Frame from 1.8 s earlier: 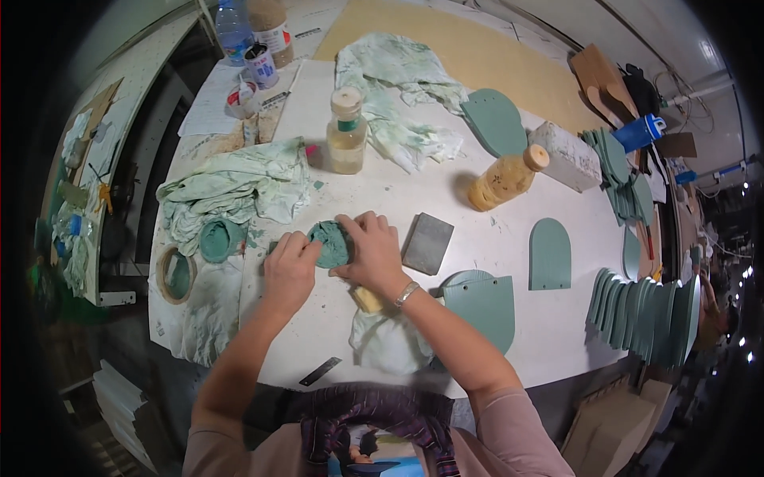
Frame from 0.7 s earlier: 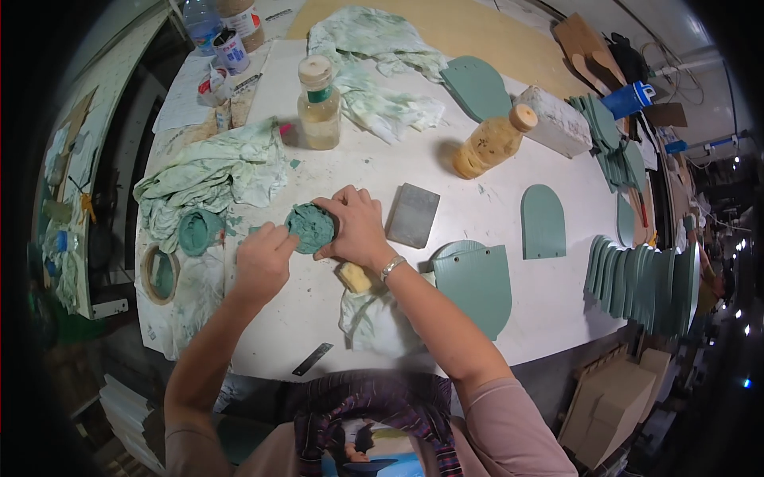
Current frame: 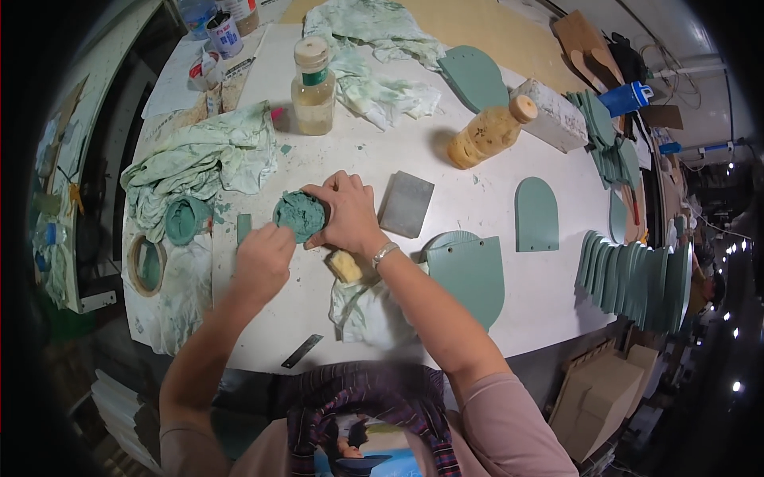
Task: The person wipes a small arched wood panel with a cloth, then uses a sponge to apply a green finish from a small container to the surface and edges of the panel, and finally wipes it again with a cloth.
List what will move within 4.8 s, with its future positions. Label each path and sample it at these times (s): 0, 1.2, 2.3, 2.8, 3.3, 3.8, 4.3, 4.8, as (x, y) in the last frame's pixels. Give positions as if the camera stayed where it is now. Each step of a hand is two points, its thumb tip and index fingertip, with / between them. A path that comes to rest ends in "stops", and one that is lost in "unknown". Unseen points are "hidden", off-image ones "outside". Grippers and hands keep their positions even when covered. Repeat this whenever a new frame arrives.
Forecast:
clear bottle with green label: (313, 89) (313, 89) (313, 89) (313, 89) (313, 89) (313, 89) (313, 89) (306, 140)
left hand: (282, 247)/(288, 240) (274, 239)/(282, 228) (271, 240)/(280, 235) (269, 230)/(271, 229) (272, 230)/(275, 229) (274, 225)/(275, 221) (271, 237)/(270, 237) (268, 242)/(266, 240)
right hand: (312, 247)/(307, 191) (312, 247)/(306, 192) (310, 248)/(306, 193) (311, 246)/(308, 191) (310, 247)/(307, 192) (310, 245)/(307, 190) (311, 141)/(350, 83) (335, 143)/(326, 105)

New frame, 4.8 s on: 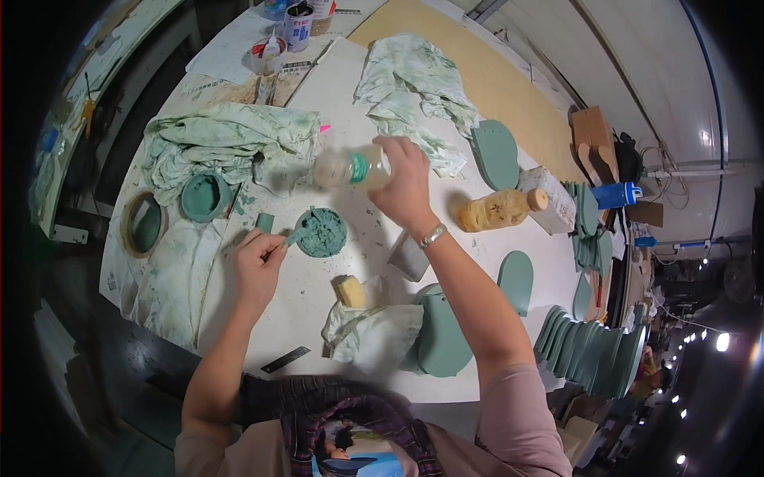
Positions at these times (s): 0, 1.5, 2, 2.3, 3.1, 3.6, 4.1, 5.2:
clear bottle with green label: (356, 168) (390, 172) (380, 140) stops
thin green-coated spatula: (292, 237) (296, 240) (295, 239) (300, 243) (309, 240) stops
left hand: (281, 247)/(281, 245) (289, 247)/(288, 245) (289, 247)/(286, 246) (293, 246)/(289, 247) (304, 244)/(298, 244) (303, 242)/(298, 242) (301, 249)/(305, 247) (296, 246)/(300, 249)
right hand: (374, 178)/(380, 142) (393, 198)/(385, 166) (357, 193)/(392, 156) (322, 268)/(338, 211) (318, 264)/(335, 215) stops

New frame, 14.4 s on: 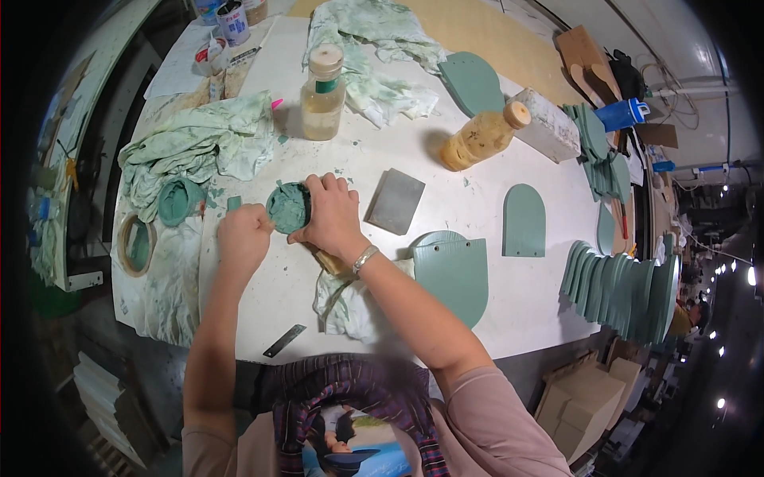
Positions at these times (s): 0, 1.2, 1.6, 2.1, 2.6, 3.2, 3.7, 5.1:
green arched wood panel: (452, 280) (452, 280) (452, 280) (452, 280) (452, 280) (452, 280) (452, 280) (455, 317)
right hand: (294, 243)/(308, 190) (294, 242)/(308, 190) (293, 243)/(307, 190) (294, 244)/(308, 191) (293, 243)/(307, 190) (293, 243)/(308, 189) (344, 223)/(359, 179) (484, 319)/(484, 291)

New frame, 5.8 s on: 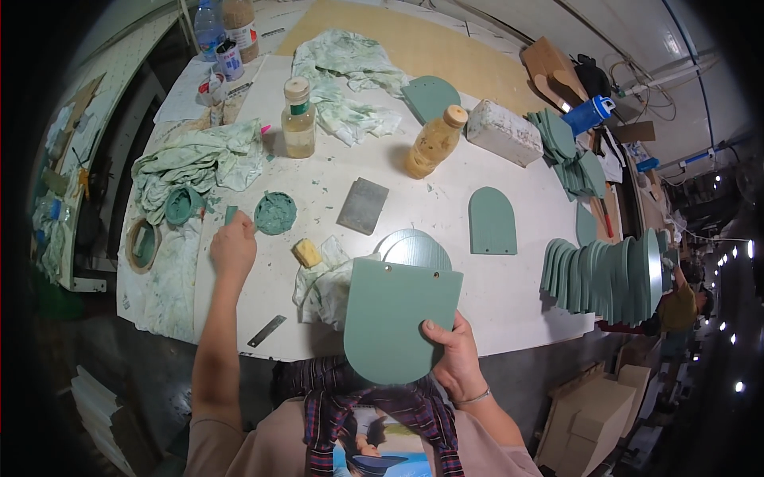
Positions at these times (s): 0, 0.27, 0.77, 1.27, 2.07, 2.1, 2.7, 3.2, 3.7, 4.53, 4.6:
green arched wood panel: (399, 321) (399, 320) (412, 330) (411, 335) (410, 345) stops
thin green-coated spatula: (255, 229) (257, 228) (253, 224) (323, 306) (325, 318) (325, 317) (319, 310) (324, 312) (324, 316) (321, 308) (319, 300)
left hand: (249, 227)/(248, 228) (248, 224)/(246, 227) (251, 226)/(253, 225) (292, 304)/(306, 300) (299, 323)/(313, 318) (299, 322)/(314, 316) (297, 316)/(311, 310) (298, 319)/(316, 314) (295, 323)/(320, 316) (293, 310)/(314, 302) (293, 308)/(313, 299)
right hand: (422, 320)/(422, 300) (425, 321)/(425, 301) (442, 328)/(441, 304) unknown

